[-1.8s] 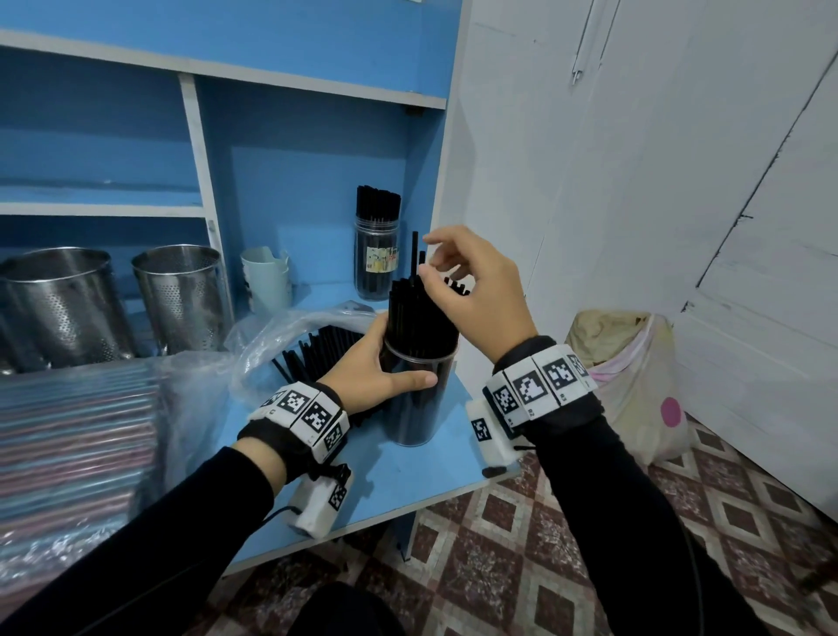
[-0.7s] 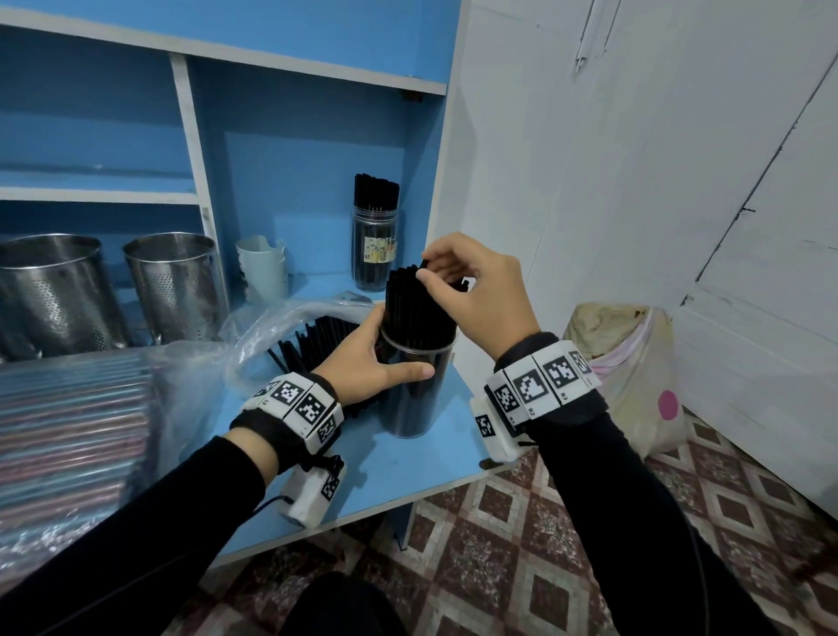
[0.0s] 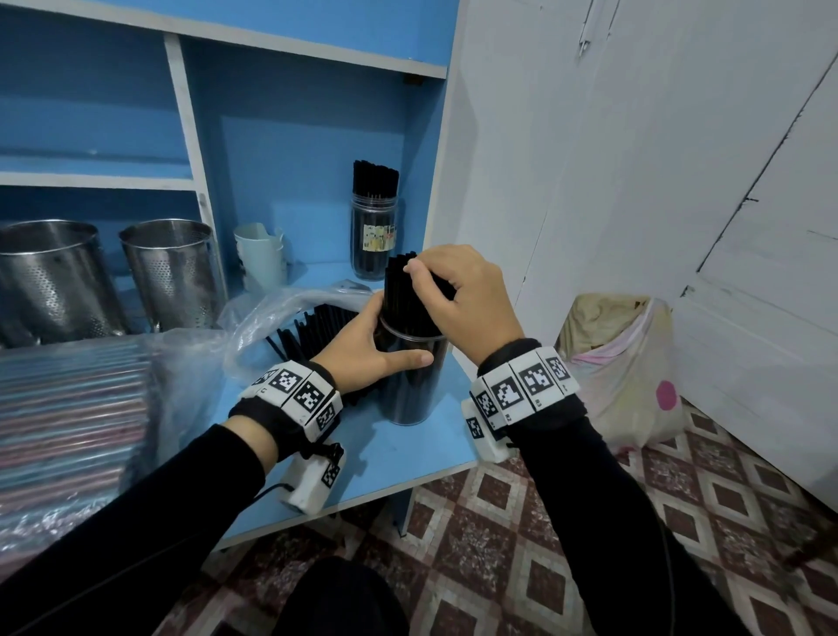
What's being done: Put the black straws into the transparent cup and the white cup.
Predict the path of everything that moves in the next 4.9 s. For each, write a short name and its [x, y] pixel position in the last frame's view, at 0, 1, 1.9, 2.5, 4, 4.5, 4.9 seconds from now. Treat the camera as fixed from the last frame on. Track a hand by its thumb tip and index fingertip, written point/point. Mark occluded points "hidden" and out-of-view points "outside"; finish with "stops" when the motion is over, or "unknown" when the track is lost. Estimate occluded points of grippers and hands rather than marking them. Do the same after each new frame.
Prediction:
transparent cup of black straws: [410, 366] [397, 277] [319, 241] stops
white cup: [261, 257] [261, 257] [261, 257] [261, 257] [394, 346] [380, 389] [380, 389]
clear plastic bag: [284, 325] [284, 325] [284, 325] [284, 325] [284, 325] [284, 325] [300, 309]
left hand: [431, 353]/[406, 287] [313, 260]/[300, 238] [209, 253]/[135, 222] [212, 255]/[140, 224] [269, 290]/[274, 282] [243, 333]/[291, 331] [252, 308]/[301, 290]
right hand: [417, 260]/[412, 275] [390, 262]/[413, 223] [300, 217]/[348, 211] [269, 198]/[295, 201] [408, 332]/[437, 304] [388, 317]/[425, 288] [312, 334]/[328, 331]

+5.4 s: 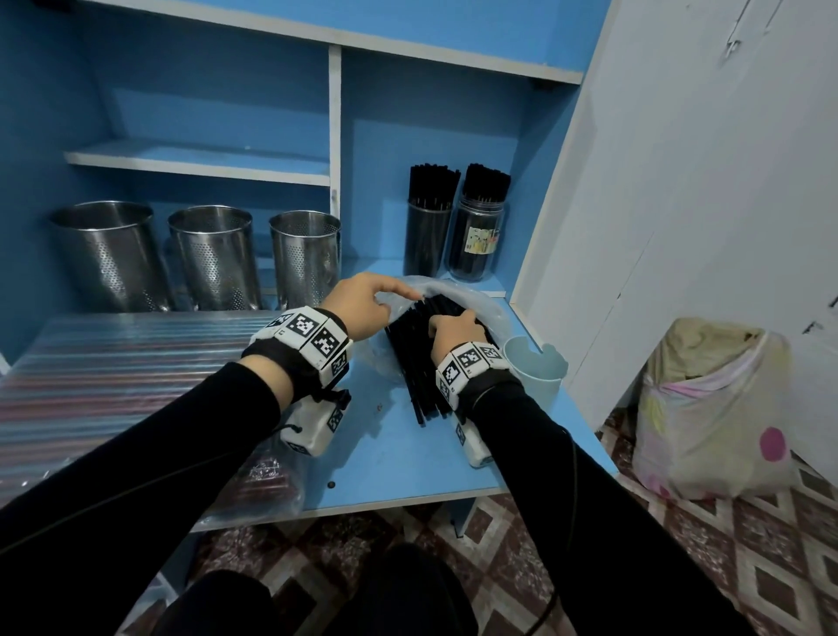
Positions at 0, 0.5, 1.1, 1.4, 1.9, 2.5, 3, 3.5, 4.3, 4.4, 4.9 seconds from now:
white cup: [534, 374] [534, 374] [534, 374] [534, 374] [534, 374] [534, 374] [566, 388] [550, 396] stops
clear plastic bag: [429, 307] [434, 308] [412, 318] [412, 318] [412, 318] [412, 318] [412, 318] [412, 318] [424, 316] stops
first bunch of black straws: hidden [437, 369] [503, 350] [548, 307] [514, 363] [548, 344] [582, 306] [536, 315] stops
left hand: [381, 305]/[423, 297] [391, 304]/[415, 287] [485, 354]/[489, 334] [536, 338]/[526, 324] [520, 384]/[519, 370] [551, 378]/[555, 340] [547, 397]/[524, 327] [497, 355]/[486, 298] [373, 327]/[405, 315] [373, 330]/[406, 314] [384, 321]/[409, 296]
right hand: [444, 341]/[434, 341] [454, 353]/[435, 337] [480, 364]/[468, 328] [531, 279]/[540, 221] [486, 316]/[491, 291] [493, 334]/[509, 330] [535, 295]/[559, 297] [536, 261]/[584, 229] [410, 381]/[396, 338] [415, 370]/[400, 349] [443, 360]/[426, 348]

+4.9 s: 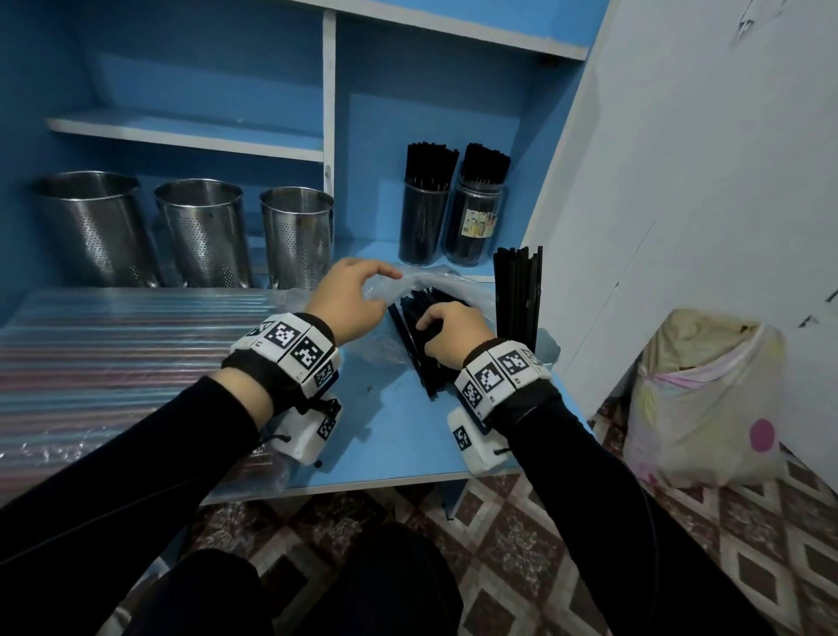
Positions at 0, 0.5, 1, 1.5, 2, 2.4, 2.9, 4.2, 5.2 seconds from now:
white cup: [545, 351] [545, 351] [545, 351] [545, 351] [543, 383] [540, 380] [541, 381] [525, 393] [525, 393]
clear plastic bag: [419, 296] [393, 302] [393, 302] [393, 302] [393, 302] [393, 302] [393, 302] [403, 295] [397, 305]
second bunch of black straws: [429, 344] [467, 339] [442, 326] [491, 312] [621, 255] [562, 285] [540, 299] hidden hidden
third bunch of black straws: hidden hidden hidden hidden hidden hidden hidden [428, 332] [466, 359]
left hand: [375, 301]/[401, 277] [466, 358]/[468, 325] [467, 363]/[455, 348] [501, 358]/[509, 348] [559, 358]/[488, 270] [550, 367]/[513, 307] [549, 368]/[516, 308] [353, 284]/[382, 271] [465, 382]/[483, 339]
right hand: [434, 343]/[418, 329] [468, 361]/[435, 329] [423, 283]/[417, 259] [438, 333]/[444, 295] [580, 237]/[596, 244] [536, 277]/[556, 287] [518, 304]/[537, 293] [420, 347]/[417, 321] [467, 383]/[439, 362]

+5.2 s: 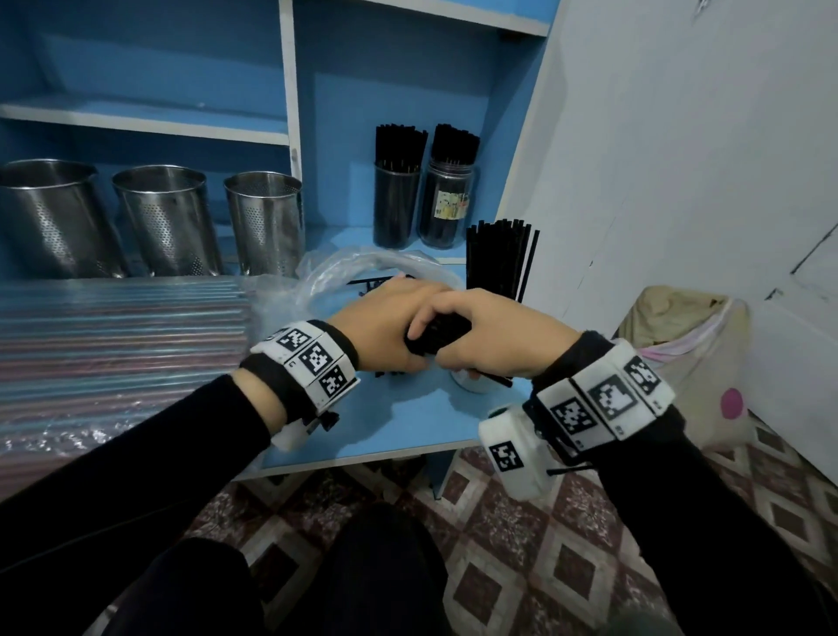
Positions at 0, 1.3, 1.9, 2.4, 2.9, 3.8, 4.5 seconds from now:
white cup: [475, 378] [475, 378] [496, 353] [501, 349] [486, 352] stops
clear plastic bag: [360, 277] [360, 277] [360, 277] [360, 277] [360, 277] [386, 280] [386, 283]
third bunch of black straws: [436, 334] [509, 285] [535, 262] [516, 274] hidden hidden hidden
left hand: [435, 358]/[451, 315] [524, 339]/[518, 286] [520, 344]/[490, 284] [520, 345]/[495, 284] [445, 314]/[447, 263] [327, 290]/[366, 269] [342, 288]/[366, 263]
right hand: [434, 356]/[406, 337] [478, 281]/[489, 287] [509, 256]/[517, 261] [497, 245]/[532, 190] [461, 214]/[482, 169] [386, 342]/[385, 311] [414, 326]/[397, 317]

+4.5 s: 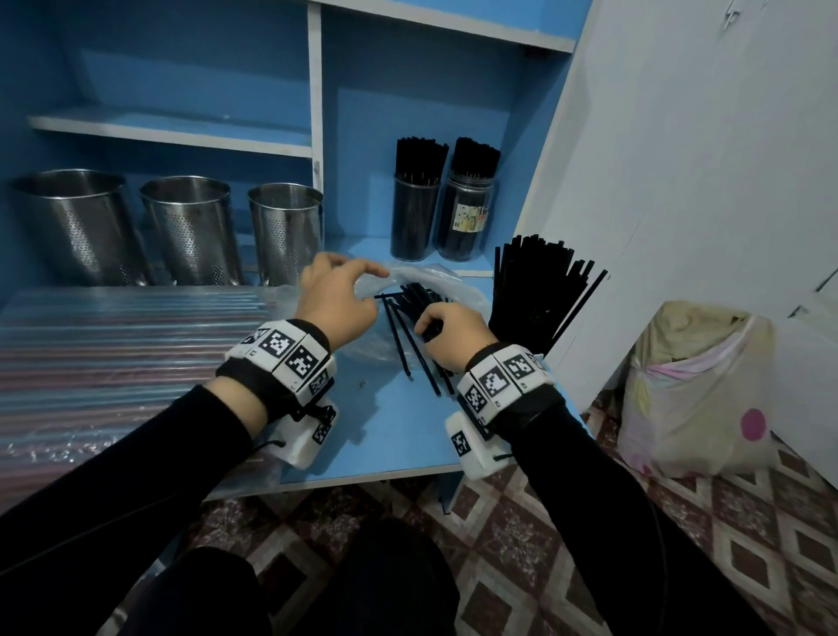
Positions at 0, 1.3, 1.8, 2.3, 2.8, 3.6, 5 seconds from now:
clear plastic bag: [406, 296] [365, 303] stops
fourth bunch of black straws: [429, 328] [441, 298] [408, 336] [415, 342] [491, 318] [572, 273] [539, 298]
left hand: [362, 301]/[387, 277] [468, 333]/[461, 308] [440, 364]/[427, 351] [445, 376]/[433, 377] [509, 369]/[512, 351] [541, 370]/[525, 304] [539, 372]/[521, 303]
right hand: [433, 342]/[416, 332] [448, 225]/[435, 202] [403, 289]/[388, 269] [404, 294]/[407, 266] [448, 335]/[451, 323] [539, 268]/[551, 273] [506, 263]/[505, 223]

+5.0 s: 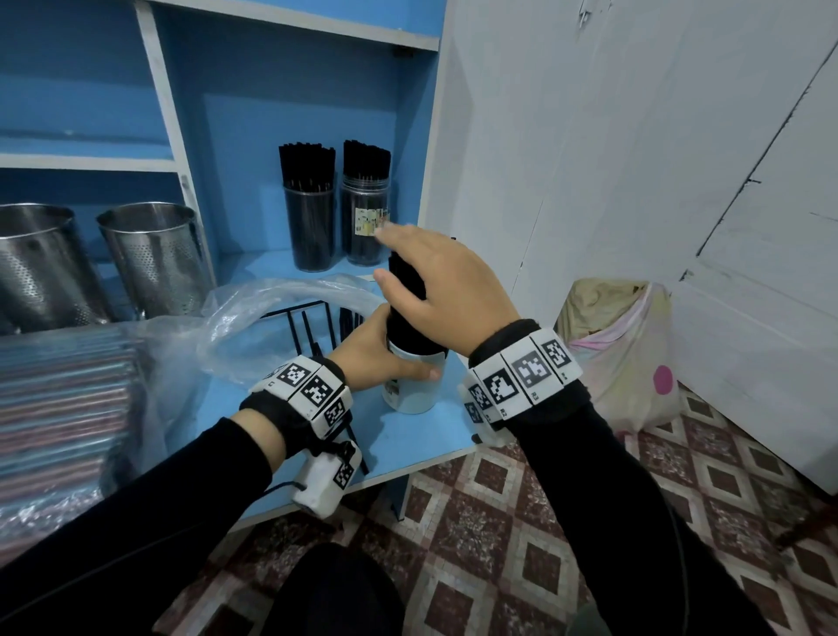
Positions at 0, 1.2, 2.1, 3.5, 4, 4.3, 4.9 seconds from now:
clear plastic bag: [278, 325] [310, 326] [322, 322] [310, 288] [311, 307] [315, 290] [316, 298]
small bunch of black straws: [340, 330] [342, 358] [312, 341] [335, 302] [324, 306] [320, 306] [310, 326]
left hand: [439, 371]/[417, 303] [219, 331]/[268, 305] [265, 318]/[284, 301] [268, 310]/[248, 277] [246, 330]/[252, 294] [252, 322]/[232, 284] [268, 326]/[244, 275]
right hand: [379, 267]/[376, 226] [340, 386]/[329, 382] [317, 386]/[300, 363] [337, 331]/[320, 318] [318, 320]/[305, 309] [299, 320]/[296, 299] [279, 314]/[283, 308]

